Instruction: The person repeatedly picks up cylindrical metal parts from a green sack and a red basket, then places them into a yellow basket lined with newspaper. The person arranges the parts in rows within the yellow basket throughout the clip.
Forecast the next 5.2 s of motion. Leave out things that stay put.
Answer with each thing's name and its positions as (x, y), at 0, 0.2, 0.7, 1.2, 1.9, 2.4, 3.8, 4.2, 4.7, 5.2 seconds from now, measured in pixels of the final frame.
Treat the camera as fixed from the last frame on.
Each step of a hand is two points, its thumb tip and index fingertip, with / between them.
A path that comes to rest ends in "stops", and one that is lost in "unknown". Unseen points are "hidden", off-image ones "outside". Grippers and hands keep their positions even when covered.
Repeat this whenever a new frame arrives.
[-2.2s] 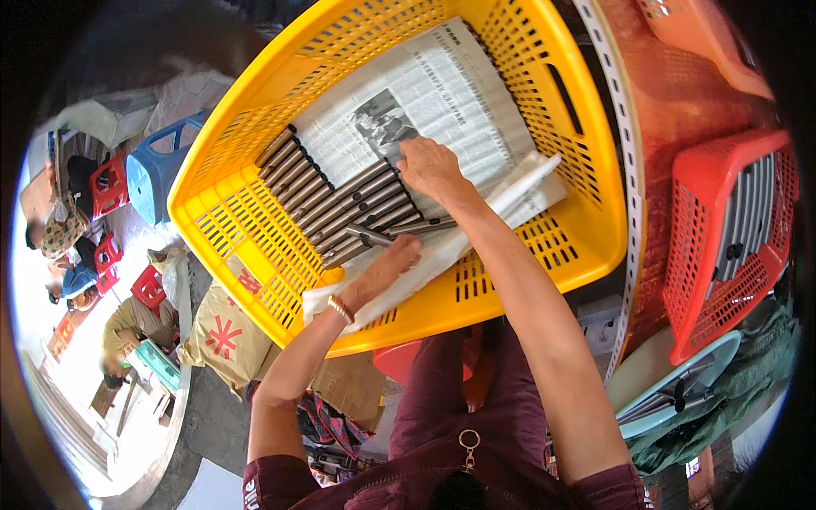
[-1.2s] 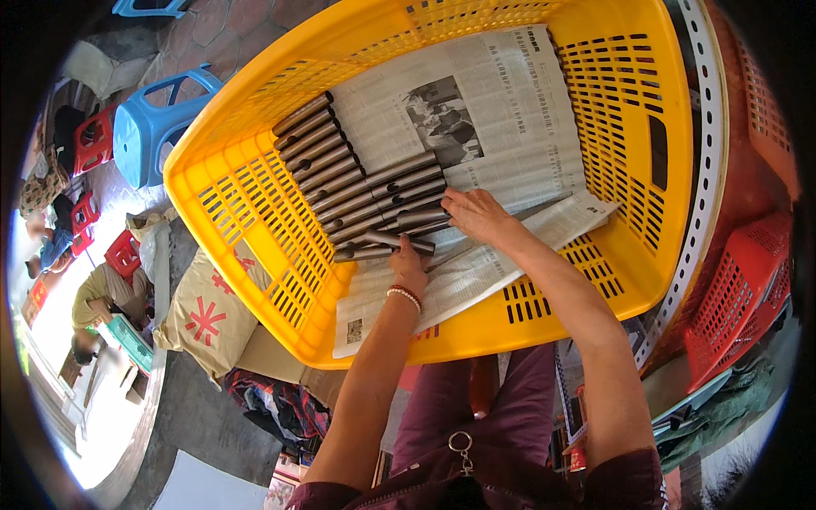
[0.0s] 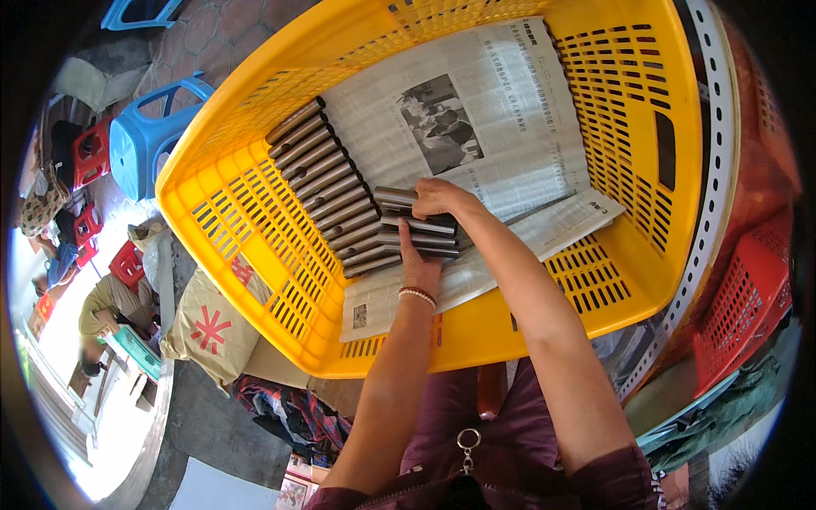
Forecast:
bunch of metal tubes: (416, 222) (419, 223) (410, 220) (598, 358) hidden (785, 320) hidden hidden hidden hidden
left hand: (400, 219)/(417, 216) (403, 218)/(420, 216) (397, 217)/(406, 208) (588, 376)/(567, 279) unknown
right hand: (422, 213)/(422, 205) (429, 224)/(426, 215) (417, 228)/(411, 215) (619, 414)/(654, 302) unknown

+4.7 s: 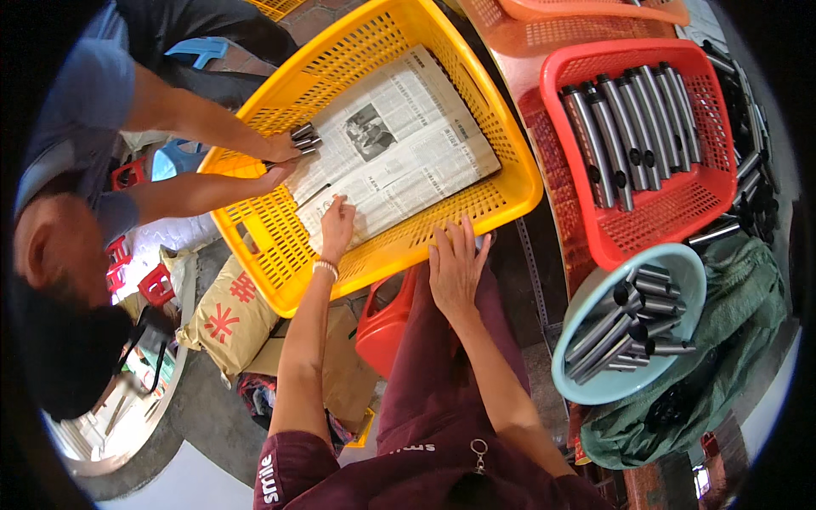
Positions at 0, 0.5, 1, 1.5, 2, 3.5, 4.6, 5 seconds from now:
bunch of metal tubes: (318, 211) (318, 211) (328, 218) (328, 229) (327, 221) (330, 236) (394, 219) (744, 179)
left hand: (352, 210)/(341, 196) (397, 227)/(400, 209) (353, 219)/(340, 201) (336, 256)/(329, 205) (339, 247)/(340, 214) (314, 226)/(331, 223) (398, 228)/(400, 198) (763, 213)/(746, 183)
right hand: (432, 250)/(439, 232) (431, 245)/(431, 226) (421, 242)/(422, 244) (415, 241)/(422, 244) (349, 208)/(348, 205) (343, 236)/(343, 233) (420, 265)/(424, 202) (728, 220)/(730, 200)

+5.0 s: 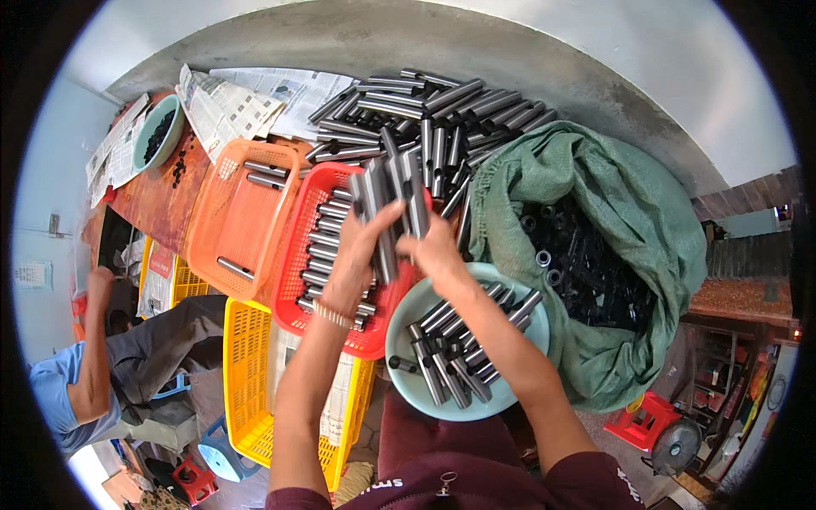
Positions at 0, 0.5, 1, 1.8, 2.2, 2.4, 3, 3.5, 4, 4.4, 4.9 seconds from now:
newspaper sheet: (334, 389) (334, 389) (334, 389) (334, 389) (334, 389) (334, 389) (334, 389) (328, 364) (311, 360) (316, 356) (328, 359)
bunch of metal tubes: (389, 204) (443, 146) (446, 154) (429, 147) (429, 147) (429, 147) (429, 147) hidden hidden hidden hidden
left hand: (402, 208)/(394, 201) (455, 131)/(443, 135) (420, 129)/(405, 129) (391, 148)/(376, 148) (383, 155)/(354, 147) (306, 246)/(286, 231) (326, 426)/(318, 423) (365, 389)/(351, 376) (303, 380)/(303, 373) (290, 360)/(276, 352) (311, 375)/(304, 371)
right hand: (404, 245)/(403, 225) (452, 169)/(461, 150) (462, 179)/(495, 152) (465, 202)/(486, 169) (461, 205)/(478, 172) (432, 183)/(445, 152) (389, 186)/(382, 168) (351, 382)/(338, 379) (353, 392)/(346, 389) (361, 395)/(355, 391) (363, 396)/(358, 393)

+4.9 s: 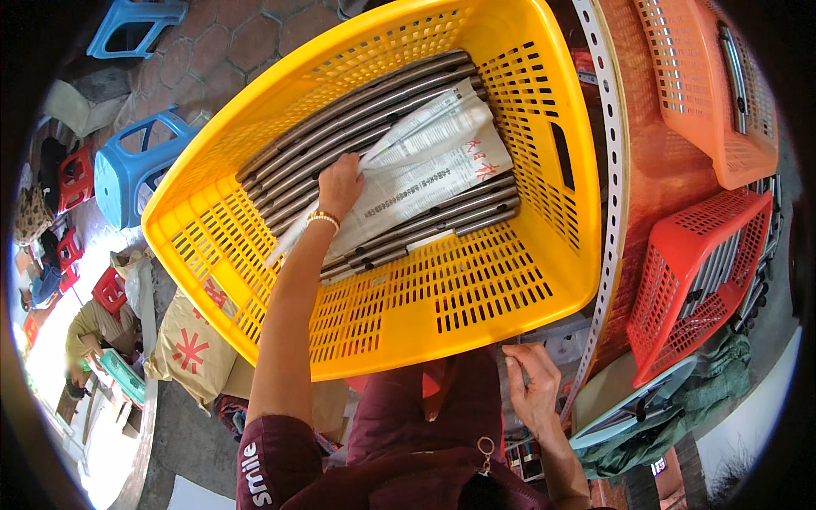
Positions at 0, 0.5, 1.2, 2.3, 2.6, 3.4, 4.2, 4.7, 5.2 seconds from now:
newspaper sheet: (395, 172) (392, 168) (393, 163) (696, 107) hidden hidden hidden hidden hidden
bunch of metal tubes: hidden hidden hidden (482, 149) (482, 149) (482, 149) (461, 148) (458, 139) (463, 155)
left hand: (358, 173)/(354, 160) (395, 208)/(377, 175) (303, 200)/(310, 184) unknown
right hand: (514, 359)/(512, 349) (513, 367)/(511, 356) (546, 367)/(559, 350) (765, 343)/(788, 319) unknown

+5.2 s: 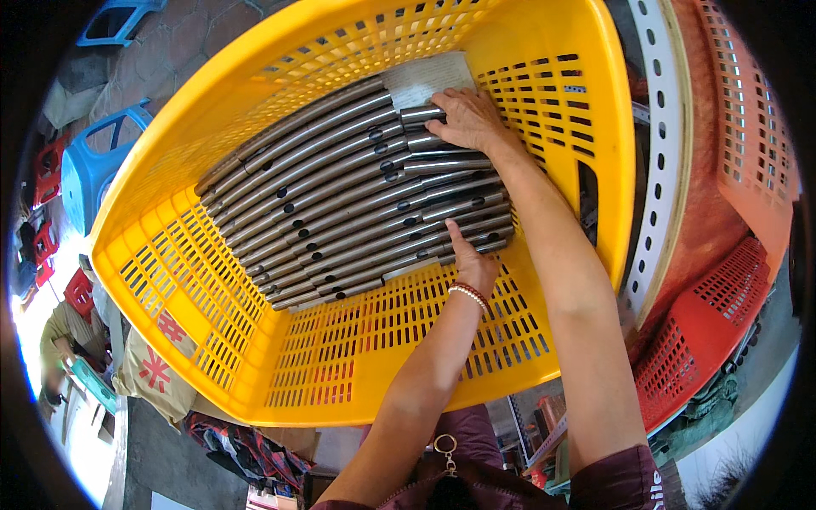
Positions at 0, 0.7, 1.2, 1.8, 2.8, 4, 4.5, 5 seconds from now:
bunch of metal tubes: (453, 176) (449, 190) (451, 203) (446, 211) (422, 227) (751, 364) (729, 349) (733, 352)
left hand: (446, 221)/(470, 225) (425, 228)/(452, 231) (441, 225)/(466, 230) (420, 216)/(453, 216) (382, 223)/(412, 216) (762, 377)/(750, 358) (748, 360)/(744, 326) (745, 347)/(754, 299)
right hand: (429, 124)/(438, 99) (452, 171)/(452, 146) (458, 194)/(458, 180) (456, 213)/(452, 196) (435, 246)/(434, 202) (748, 386)/(752, 363) (731, 363)/(728, 357) (722, 388)/(724, 385)

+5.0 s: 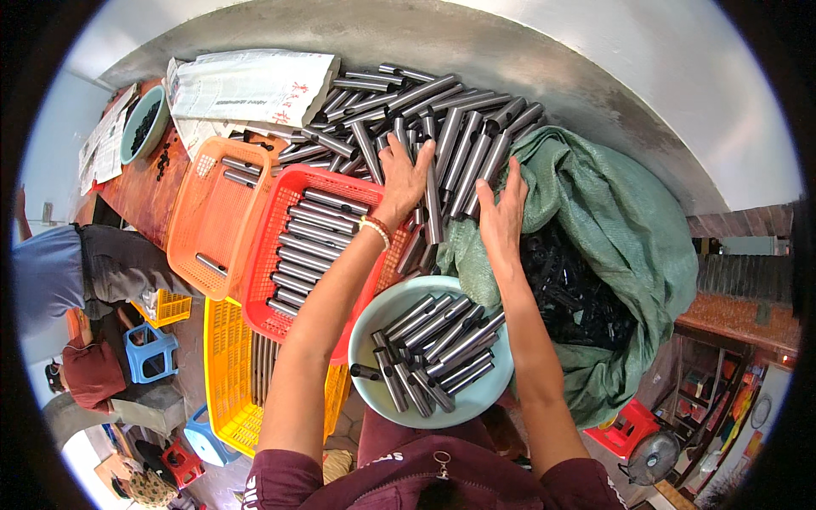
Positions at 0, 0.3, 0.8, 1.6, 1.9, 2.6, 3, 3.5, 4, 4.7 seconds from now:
bunch of metal tubes: (317, 363) (317, 363) (317, 363) (317, 363) (317, 363) (330, 360) (335, 362) (335, 348) (338, 356) (310, 361)
left hand: (434, 146)/(391, 136) (445, 189)/(408, 154) (410, 256)/(399, 222) (286, 358)/(274, 347) (290, 408)/(283, 403) (343, 371)/(315, 346) (347, 371)/(325, 343) (336, 358)/(314, 340) (329, 359)/(316, 346) (296, 368)/(294, 359)
right hand: (481, 184)/(514, 161) (462, 227)/(483, 191) (445, 258)/(451, 229) (433, 231)/(456, 209) (387, 275)/(393, 246) (330, 319)/(315, 306) (338, 324)/(318, 313) (333, 330)/(334, 319) (340, 358)/(342, 355) (307, 363)/(312, 359)

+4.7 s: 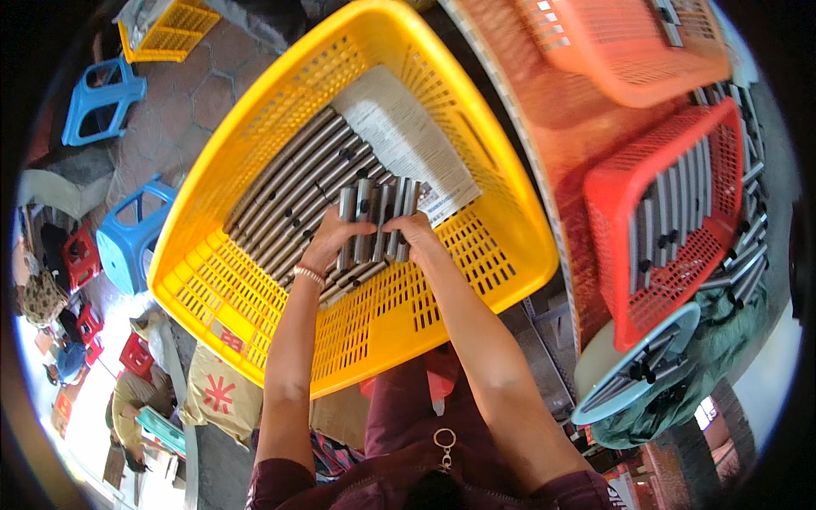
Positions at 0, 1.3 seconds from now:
bunch of metal tubes: (377, 221) (679, 350)
left hand: (370, 230)/(364, 209) (659, 335)/(667, 310)
right hand: (382, 226)/(387, 221) (667, 381)/(665, 356)

